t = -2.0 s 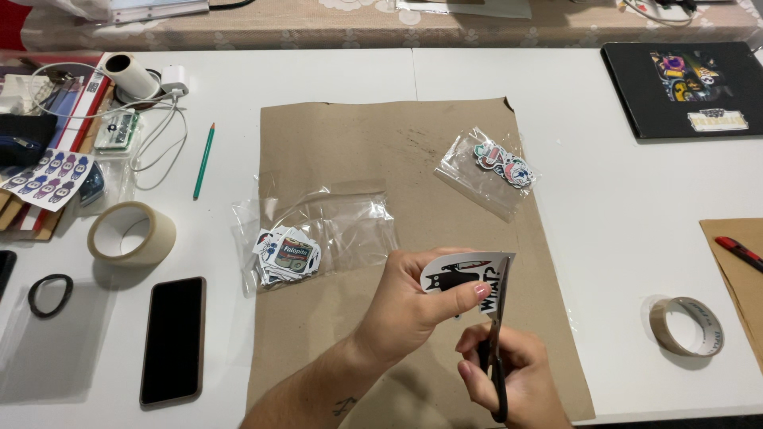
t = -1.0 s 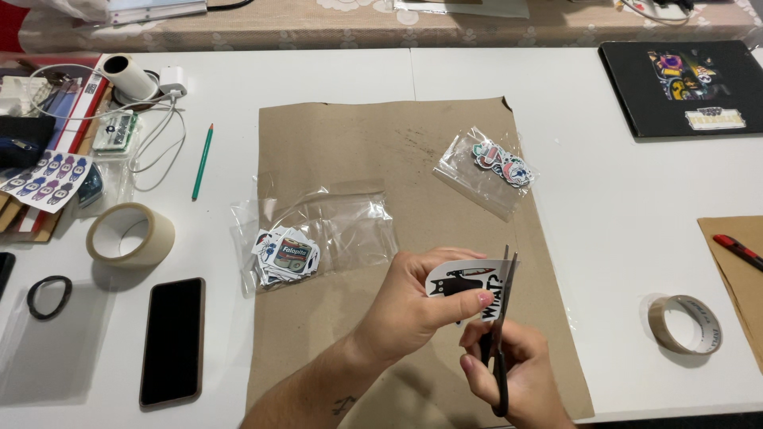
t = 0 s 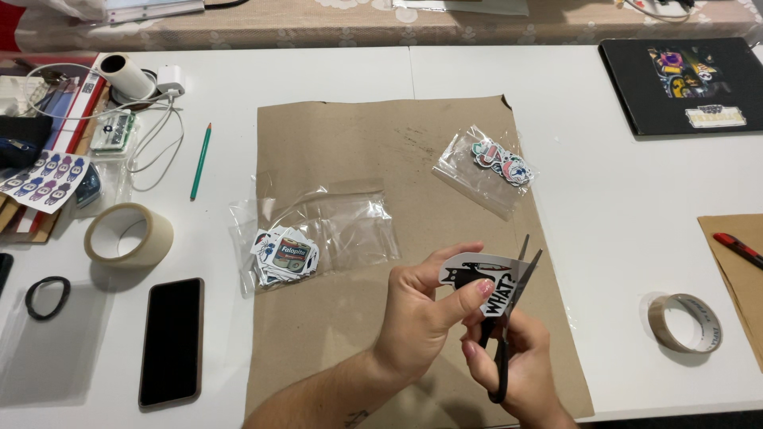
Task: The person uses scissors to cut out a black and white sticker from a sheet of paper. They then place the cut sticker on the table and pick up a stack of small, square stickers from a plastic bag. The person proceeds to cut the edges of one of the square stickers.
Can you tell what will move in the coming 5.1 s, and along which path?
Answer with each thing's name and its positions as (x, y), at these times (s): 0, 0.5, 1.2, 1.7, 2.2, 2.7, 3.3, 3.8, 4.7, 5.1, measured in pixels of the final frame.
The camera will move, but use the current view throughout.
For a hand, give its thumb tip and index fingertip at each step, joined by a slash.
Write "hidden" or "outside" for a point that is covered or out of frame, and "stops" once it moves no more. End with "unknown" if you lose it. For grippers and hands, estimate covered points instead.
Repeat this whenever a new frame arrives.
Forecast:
black-handled scissors: (503, 319) (509, 330) (515, 357) (512, 352) (506, 338) (511, 336) (510, 332) (511, 338) (501, 347) (499, 342)
black and white cat sticker: (480, 284) (482, 287) (481, 301) (481, 302) (482, 300) (487, 302) (493, 312) (482, 300) (474, 275) (477, 279)
left hand: (490, 284)/(489, 251) (489, 292)/(482, 298) (487, 308)/(490, 302) (487, 308)/(488, 303) (487, 304)/(485, 300) (493, 311)/(493, 296) (495, 300)/(503, 283) (488, 291)/(494, 276) (492, 284)/(496, 282) (494, 287)/(494, 289)
right hand: (462, 340)/(469, 329) (473, 359)/(475, 347) (495, 388)/(488, 376) (482, 380)/(484, 369) (470, 373)/(472, 357) (474, 371)/(477, 361) (472, 360)/(483, 363) (473, 371)/(474, 359) (465, 376)/(468, 367) (462, 369)/(464, 356)

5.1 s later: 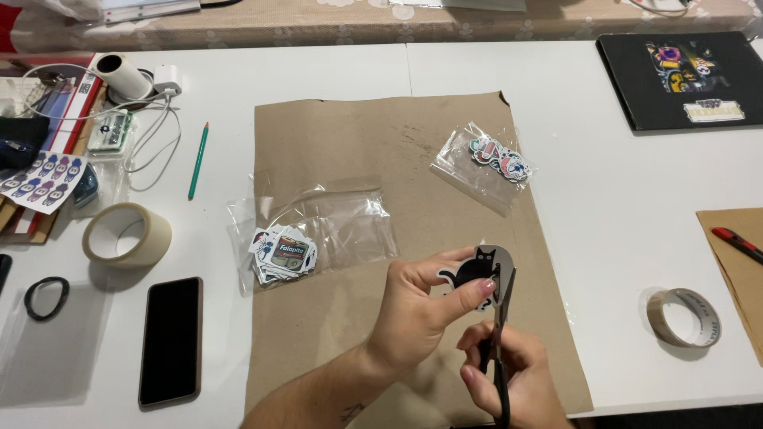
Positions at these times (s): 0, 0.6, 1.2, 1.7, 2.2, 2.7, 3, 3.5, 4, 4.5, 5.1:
black-handled scissors: (497, 340) (496, 341) (497, 340) (498, 334) (497, 334) (500, 328) (501, 327) (505, 325) (514, 333) (528, 351) (531, 359)
black and white cat sticker: (475, 276) (474, 275) (475, 274) (476, 290) (475, 289) (479, 294) (480, 295) (486, 297) (485, 304) (484, 318) (488, 328)
left hand: (491, 284)/(491, 287) (491, 283)/(487, 291) (490, 278)/(487, 283) (490, 281)/(489, 290) (488, 280)/(486, 287) (492, 285)/(491, 294) (492, 286)/(491, 295) (495, 290)/(495, 299) (499, 300)/(500, 298) (499, 313)/(503, 304) (500, 327)/(491, 326)
right hand: (460, 366)/(463, 353) (461, 366)/(464, 358) (465, 365)/(467, 357) (463, 364)/(468, 353) (463, 363)/(466, 355) (464, 356)/(467, 344) (466, 357)/(471, 349) (469, 349)/(472, 338) (483, 365)/(496, 366) (510, 389)/(508, 378) (525, 404)/(516, 384)

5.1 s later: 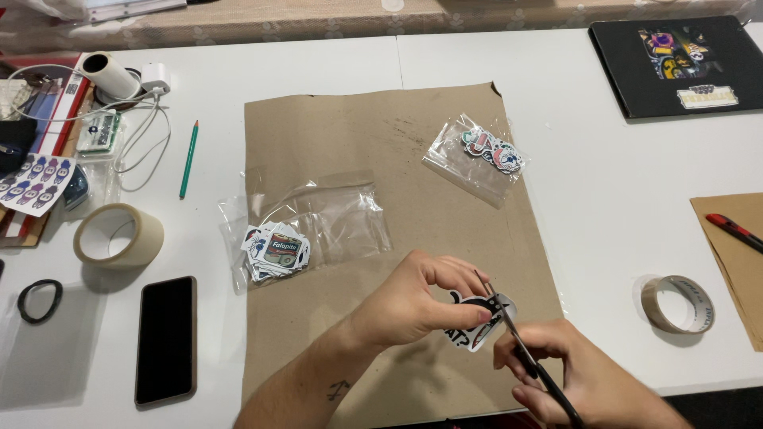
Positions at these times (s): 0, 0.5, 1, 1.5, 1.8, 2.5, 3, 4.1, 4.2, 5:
black-handled scissors: (522, 348) (523, 346) (514, 336) (506, 325) (499, 321) (501, 320) (502, 323) (498, 327) (501, 324) (494, 319)
black and white cat sticker: (477, 318) (476, 318) (476, 315) (479, 313) (477, 312) (481, 315) (481, 315) (449, 280) (455, 274) (454, 269)
left hand: (489, 317)/(480, 316) (489, 317)/(478, 315) (488, 311)/(475, 313) (490, 309)/(476, 311) (486, 309)/(477, 308) (492, 318)/(473, 312) (491, 318)/(479, 313) (462, 276)/(454, 282) (467, 271)/(466, 264) (472, 277)/(475, 271)
right hand: (517, 393)/(507, 374) (524, 390)/(505, 376) (505, 382)/(491, 362) (478, 364)/(491, 362) (470, 359)/(477, 357) (469, 353)/(487, 355) (470, 357)/(497, 363) (471, 357)/(469, 349) (470, 353)/(469, 344) (457, 348)/(461, 333)

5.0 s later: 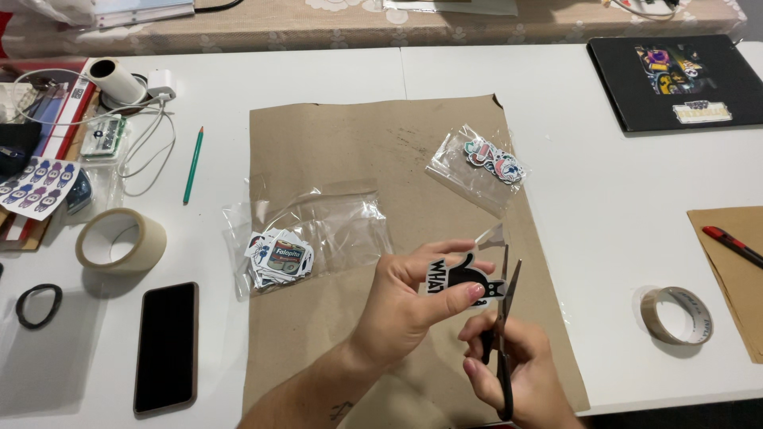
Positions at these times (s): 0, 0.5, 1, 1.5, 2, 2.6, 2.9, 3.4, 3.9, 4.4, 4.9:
black-handled scissors: (500, 330) (503, 350) (502, 348) (501, 335) (501, 332) (502, 337) (501, 335) (495, 323) (501, 312) (462, 305) (440, 266)
black and white cat sticker: (463, 281) (460, 290) (461, 293) (465, 294) (466, 295) (463, 285) (461, 279) (457, 267) (454, 252) (437, 258) (394, 298)
white paper offcut: (492, 236) (509, 249) (508, 250) (481, 259) (476, 256) (487, 255) (475, 270) (455, 293) (455, 293) hidden hidden
left hand: (481, 289)/(483, 283) (477, 302)/(472, 299) (478, 305)/(477, 299) (485, 303)/(493, 284) (485, 305)/(488, 290) (481, 296)/(487, 277) (477, 292)/(473, 287) (473, 276)/(473, 269) (466, 258)/(441, 272) (436, 270)/(429, 280) (387, 307)/(399, 316)
right hand: (463, 360)/(467, 344) (474, 386)/(474, 369) (472, 381)/(472, 365) (466, 369)/(466, 358) (466, 364)/(467, 353) (469, 365)/(470, 354) (469, 361)/(470, 353) (468, 353)/(465, 342) (473, 332)/(474, 327) (439, 309)/(455, 278) (435, 284)/(440, 279)

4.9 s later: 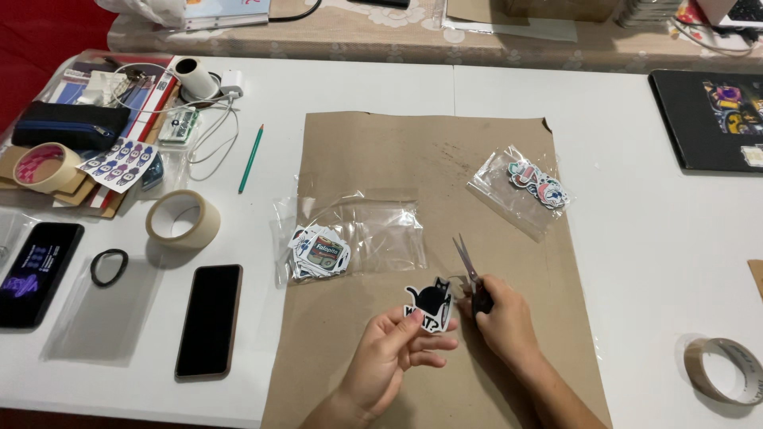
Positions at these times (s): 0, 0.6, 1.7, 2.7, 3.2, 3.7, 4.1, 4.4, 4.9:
black-handled scissors: (475, 281) (689, 258) (562, 267) (509, 268) stops
black and white cat sticker: (429, 305) (454, 191) (453, 160) stops
large clear plastic bag: (351, 237) (351, 237) (351, 237) (345, 237) (333, 241) (348, 251) (366, 270) (381, 265) (380, 281)
stack of small stickers: (318, 253) (318, 253) (318, 253) (318, 253) (318, 253) (324, 257) (348, 273) (382, 277) (411, 301)
square sticker with dark label: (325, 251) (325, 251) (325, 251) (325, 251) (327, 255) (328, 258) (354, 268) (392, 282) (422, 301)
left hand: (421, 313)/(432, 324) (443, 193)/(439, 196) (404, 260)/(392, 248) (398, 233)/(398, 236) (332, 231)/(296, 214) (310, 266)/(284, 229) (342, 272)/(320, 228) (328, 264)/(312, 250) (324, 261)/(332, 240)
right hand: (467, 299)/(473, 295) (642, 260)/(663, 256) (539, 285)/(576, 275) (430, 232)/(423, 225) (344, 251)/(338, 239) (321, 267)/(330, 237) (336, 284)/(351, 254) (368, 281)/(385, 264) (401, 309)/(397, 269)

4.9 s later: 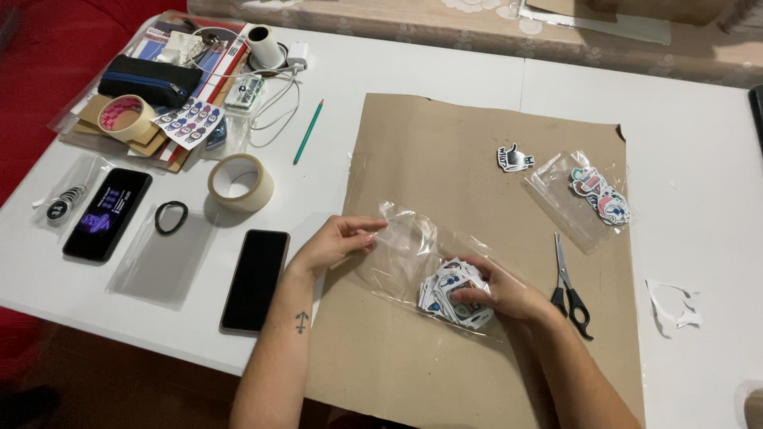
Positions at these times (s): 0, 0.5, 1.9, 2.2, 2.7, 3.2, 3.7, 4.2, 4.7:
large clear plastic bag: (432, 268) (432, 277) (347, 83) (322, 68) (338, 84) stops
stack of small stickers: (455, 293) (463, 301) (515, 287) (510, 289) (483, 278) (457, 276) (431, 274) (427, 260) (424, 258)
square sticker with dark label: (467, 296) (474, 306) (526, 298) (522, 297) (492, 286) (481, 275) (486, 277) (492, 273) (481, 268)
left hand: (376, 241)/(386, 221) (374, 247)/(382, 227) (322, 84)/(291, 76) (304, 78)/(270, 83) (432, 180)/(405, 157) (456, 284)/(448, 245) (441, 275)/(432, 237) (431, 261)/(422, 212) (500, 273)/(493, 268)
right hand: (446, 300)/(444, 260) (457, 306)/(445, 263) (513, 289)/(512, 265) (507, 291)/(511, 276) (479, 285)/(485, 256) (472, 273)/(489, 259) (485, 265)/(484, 257) (507, 261)/(507, 258) (510, 284)/(507, 278)

